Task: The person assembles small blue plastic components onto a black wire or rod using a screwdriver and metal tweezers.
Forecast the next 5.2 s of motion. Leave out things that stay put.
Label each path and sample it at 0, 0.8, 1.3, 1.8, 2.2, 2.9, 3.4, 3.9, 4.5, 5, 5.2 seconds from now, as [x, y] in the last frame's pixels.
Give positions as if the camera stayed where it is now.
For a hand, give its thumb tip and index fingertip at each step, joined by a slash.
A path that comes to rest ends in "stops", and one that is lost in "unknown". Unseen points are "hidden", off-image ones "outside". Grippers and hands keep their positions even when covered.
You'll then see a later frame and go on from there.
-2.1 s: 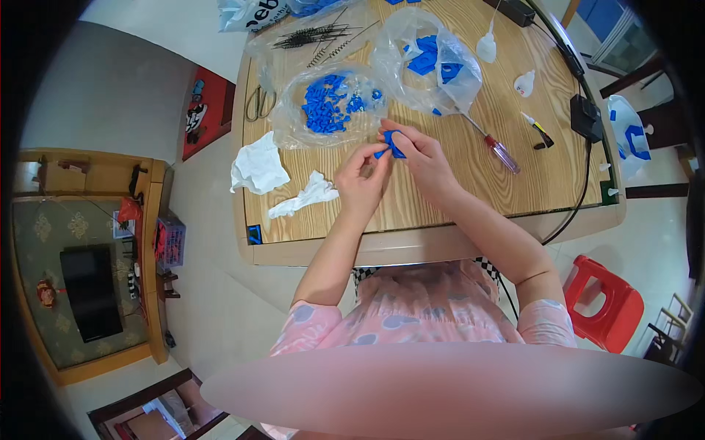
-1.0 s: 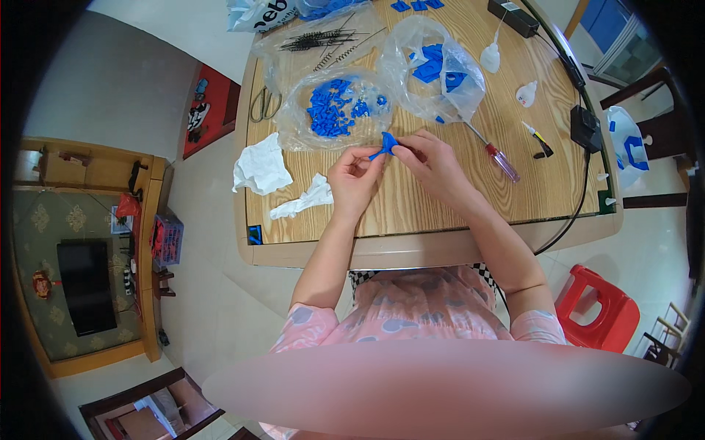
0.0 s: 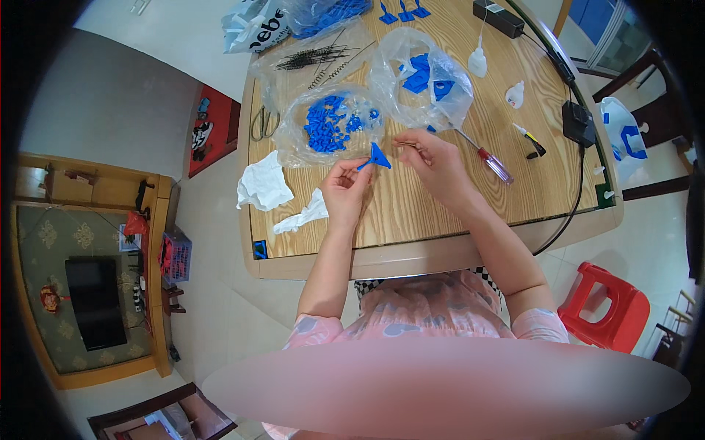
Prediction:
blue plastic assembly with stem: [377, 158] [379, 158] [380, 157] [381, 157] [380, 157] [388, 160] [418, 130] [414, 132] [405, 142] [403, 144] [392, 162]
left hand: [370, 167]/[364, 161] [370, 168]/[366, 164] [374, 170]/[369, 164] [375, 170]/[371, 165] [375, 170]/[371, 166] [379, 173]/[376, 169] [400, 183]/[398, 165] [440, 197]/[441, 185] [407, 185]/[405, 181] [391, 168]/[389, 165] [375, 160]/[369, 153]
right hand: [403, 149]/[401, 138] [406, 150]/[405, 139] [397, 168]/[398, 162] [392, 175]/[393, 168] [392, 174]/[392, 167] [393, 164]/[392, 143] [417, 142]/[418, 108] [414, 147]/[412, 109] [403, 154]/[400, 123] [402, 150]/[398, 132] [394, 172]/[386, 151]

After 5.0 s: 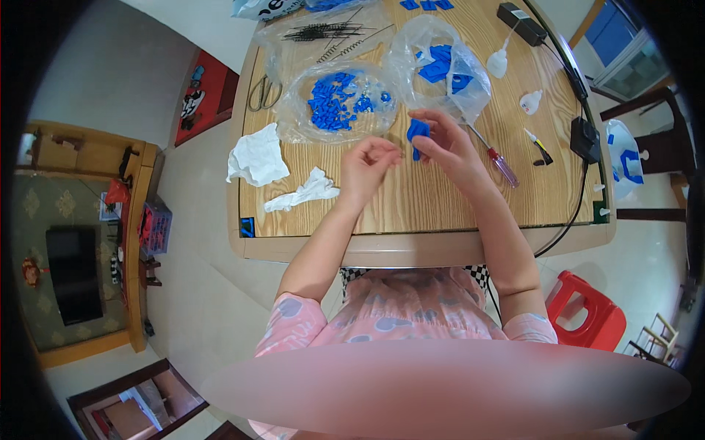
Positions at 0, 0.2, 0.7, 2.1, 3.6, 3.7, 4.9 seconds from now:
blue plastic assembly with stem: [418, 133] [402, 150] [410, 149] [401, 147] [396, 144] [396, 144] [397, 137]
left hand: [397, 155]/[395, 152] [383, 145]/[377, 138] [385, 144]/[378, 138] [386, 144]/[379, 138] [384, 143]/[377, 138] [384, 144]/[377, 138] [396, 153]/[382, 131]
right hand: [416, 139]/[412, 120] [404, 160]/[397, 137] [418, 141]/[405, 128] [410, 144]/[400, 128] [409, 148]/[400, 129] [409, 148]/[400, 129] [408, 146]/[402, 122]

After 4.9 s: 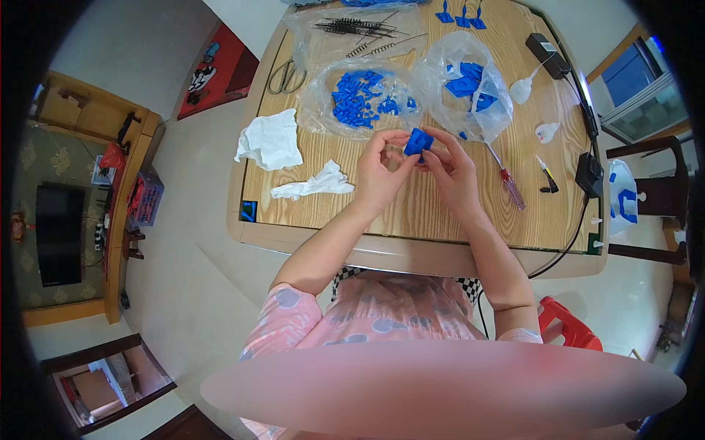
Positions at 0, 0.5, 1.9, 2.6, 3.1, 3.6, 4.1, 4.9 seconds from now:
blue plastic assembly with stem: [418, 143] [417, 143] [408, 141] stops
left hand: [413, 158]/[404, 134] [413, 157]/[404, 133] [406, 151]/[395, 128] [401, 145]/[388, 123] stops
right hand: [427, 153]/[426, 129] [425, 156]/[425, 130] [424, 159]/[423, 135] [441, 160]/[440, 137] [438, 166]/[437, 148] stops

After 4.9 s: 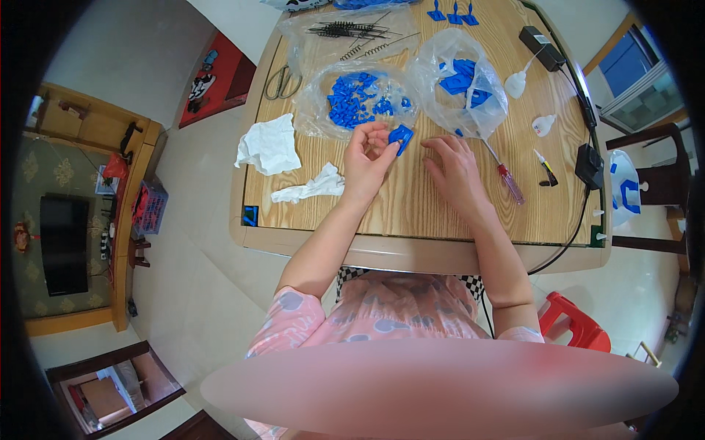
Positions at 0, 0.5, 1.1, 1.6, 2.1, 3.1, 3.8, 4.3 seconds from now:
blue plastic assembly with stem: [401, 137] [401, 137] [402, 137] [403, 137] [403, 138] [390, 133] [375, 123] [366, 121]
red-handled screwdriver: [502, 168] [502, 168] [502, 168] [502, 168] [502, 168] [433, 155] [421, 146] [422, 145]
left hand: [398, 147]/[385, 126] [398, 147]/[385, 126] [398, 147]/[385, 126] [399, 147]/[386, 126] [400, 148]/[387, 127] [391, 142]/[377, 124] [374, 134]/[359, 117] [367, 130]/[351, 114]
right hand: [430, 161]/[429, 145] [431, 159]/[430, 141] [436, 147]/[440, 124] [458, 132]/[463, 115] [434, 149]/[433, 136] [429, 161]/[427, 151] [432, 161]/[427, 141] [432, 163]/[427, 140]

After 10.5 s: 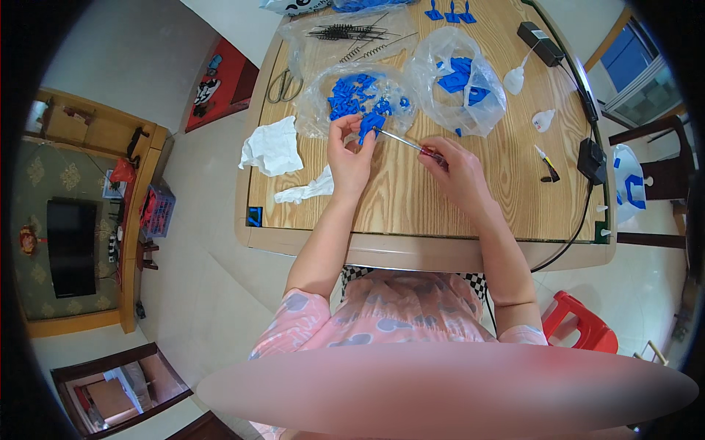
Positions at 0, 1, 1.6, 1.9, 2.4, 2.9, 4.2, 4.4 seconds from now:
blue plastic assembly with stem: [372, 123] [374, 125] [377, 127] [385, 129] [384, 129] [372, 124] [363, 122] [362, 122]
red-handled screwdriver: [424, 151] [425, 153] [426, 155] [427, 156] [438, 151] [420, 147] [417, 145] [420, 139]
left hand: [373, 134]/[358, 120] [375, 135]/[360, 120] [377, 136]/[364, 121] [385, 139]/[373, 123] [383, 139]/[370, 122] [373, 134]/[358, 119] stops

